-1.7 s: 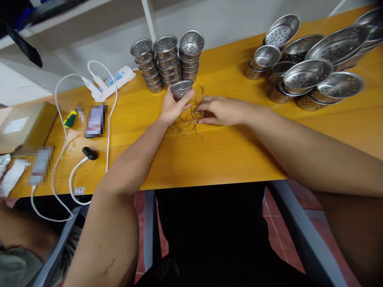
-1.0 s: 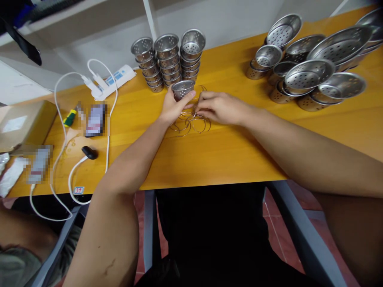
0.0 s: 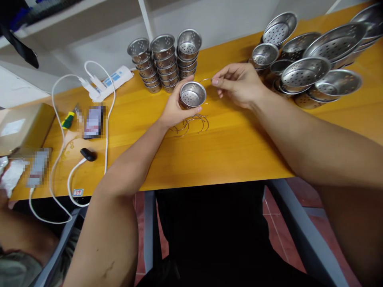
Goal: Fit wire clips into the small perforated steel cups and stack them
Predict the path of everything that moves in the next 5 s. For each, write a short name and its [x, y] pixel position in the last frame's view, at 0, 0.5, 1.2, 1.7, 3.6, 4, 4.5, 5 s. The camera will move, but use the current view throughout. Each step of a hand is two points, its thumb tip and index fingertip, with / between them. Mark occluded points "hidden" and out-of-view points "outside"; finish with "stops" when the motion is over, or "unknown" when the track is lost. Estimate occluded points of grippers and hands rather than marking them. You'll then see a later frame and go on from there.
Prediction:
small perforated steel cup: [192, 96] [197, 101] [195, 95] [195, 97] [186, 95] [183, 92] [185, 91] [187, 92]
curved wire clip: [206, 81] [206, 87] [214, 73] [207, 86] hidden [208, 104] [206, 100] [211, 79]
left hand: [196, 111]/[191, 80] [203, 117]/[201, 91] [203, 111]/[195, 85] [204, 109]/[195, 87] [196, 107]/[185, 85] [194, 102]/[182, 84] [196, 102]/[183, 79] [195, 106]/[187, 81]
right hand: [210, 83]/[214, 80] [200, 95]/[202, 95] [205, 77]/[216, 77] [195, 91]/[205, 93] unknown

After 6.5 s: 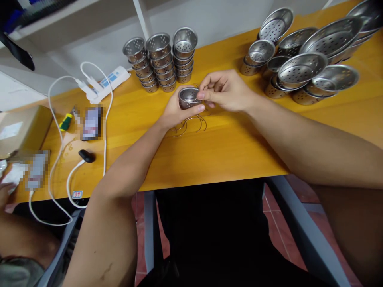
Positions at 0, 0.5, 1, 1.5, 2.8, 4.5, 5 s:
small perforated steel cup: [189, 98] [189, 98] [188, 95] [186, 95] [268, 36] [269, 43] [269, 43]
small perforated steel cup: [185, 41] [185, 41] [185, 41] [185, 41] [185, 41] hidden [208, 66]
left hand: [197, 111]/[195, 90] [198, 111]/[194, 89] [195, 107]/[188, 83] [195, 107]/[186, 81] [191, 103]/[184, 84] [187, 99]/[176, 75] [190, 102]/[178, 80]
right hand: [192, 101]/[200, 96] [192, 105]/[199, 99] [193, 102]/[194, 87] [192, 108]/[190, 101] [246, 22]/[266, 30] unknown

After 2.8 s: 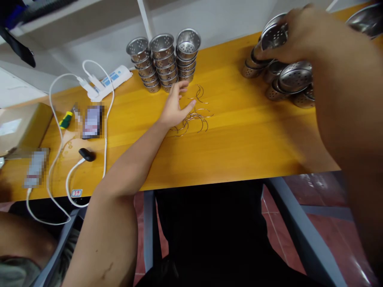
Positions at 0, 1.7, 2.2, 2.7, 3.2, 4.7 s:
small perforated steel cup: hidden hidden [185, 91] [182, 88] [177, 88] [177, 87]
small perforated steel cup: [189, 42] hidden [215, 67] [216, 86] [218, 82] [218, 82]
left hand: [194, 103]/[187, 84] [190, 100]/[179, 75] [193, 102]/[181, 80] [189, 98]/[176, 78] [187, 94]/[175, 80] [186, 92]/[175, 77]

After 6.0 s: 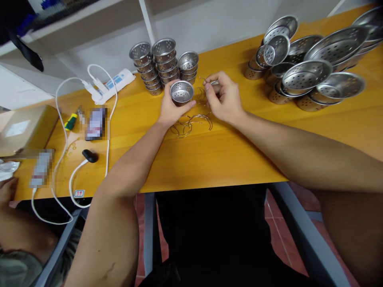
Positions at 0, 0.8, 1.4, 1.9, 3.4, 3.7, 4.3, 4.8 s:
small perforated steel cup: [181, 93] [183, 94] [184, 97] [190, 96] [189, 100] stops
curved wire clip: [204, 83] [204, 79] [202, 86] [199, 88] [193, 99] stops
left hand: [192, 105]/[178, 82] [192, 103]/[181, 82] [196, 106]/[184, 87] [199, 112]/[187, 83] [195, 110]/[193, 91] [198, 114]/[194, 92] [197, 113]/[195, 91] [197, 113]/[194, 88]
right hand: [200, 86]/[200, 88] [197, 86]/[201, 84] [197, 88]/[199, 87] [192, 93]/[198, 93] [198, 101]/[194, 92] [196, 107]/[199, 99] [194, 108]/[200, 98] [194, 110]/[198, 98]

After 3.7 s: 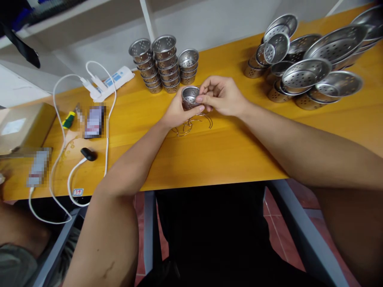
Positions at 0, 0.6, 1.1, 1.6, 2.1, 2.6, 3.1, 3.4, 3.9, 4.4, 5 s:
small perforated steel cup: [191, 97] [191, 97] [190, 97] [187, 93] [187, 93] [190, 95] [190, 93] [191, 94] [245, 46] [246, 81] [255, 81]
left hand: [198, 111]/[195, 90] [197, 110]/[195, 89] [198, 110]/[194, 85] [195, 104]/[186, 78] [195, 105]/[187, 77] [197, 108]/[190, 83] [196, 105]/[188, 78] [197, 107]/[187, 81] [195, 105]/[186, 77] [192, 100]/[187, 83] [182, 89]/[183, 86]
right hand: [197, 104]/[200, 96] [195, 104]/[201, 95] [195, 106]/[199, 95] [191, 111]/[191, 88] [190, 115]/[189, 102] [189, 113]/[185, 105] [189, 112]/[185, 90] [188, 111]/[184, 90] [236, 64]/[232, 64] [245, 86]/[248, 77] [213, 90]/[214, 90]

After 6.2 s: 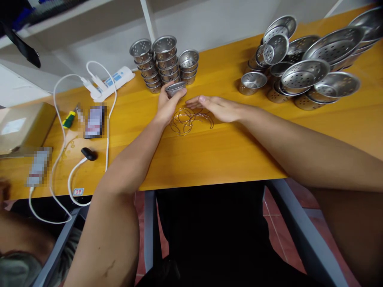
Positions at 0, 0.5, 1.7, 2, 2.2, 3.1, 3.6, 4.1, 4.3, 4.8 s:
small perforated steel cup: [175, 90] [176, 91] [181, 91] [182, 90] [184, 91] [191, 93] [201, 97] [193, 97] [197, 98] [197, 99]
curved wire clip: hidden [192, 119] [209, 90] [211, 83] [210, 83] [201, 85] [202, 92] [196, 95] [196, 98] [195, 99]
left hand: [181, 90]/[174, 81] [187, 90]/[175, 83] [190, 102]/[179, 81] [191, 104]/[179, 79] [191, 104]/[179, 80] [198, 105]/[187, 82] [205, 116]/[193, 87] [196, 107]/[194, 91] [200, 114]/[196, 91] [201, 112]/[196, 90]
right hand: [194, 100]/[182, 104] [197, 120]/[195, 120] [205, 83]/[208, 81] [208, 79]/[212, 79] [206, 83]/[209, 81] [194, 87]/[203, 88] [192, 92]/[204, 92] [200, 96]/[200, 95] [199, 96]/[204, 96] [191, 98]/[202, 94]

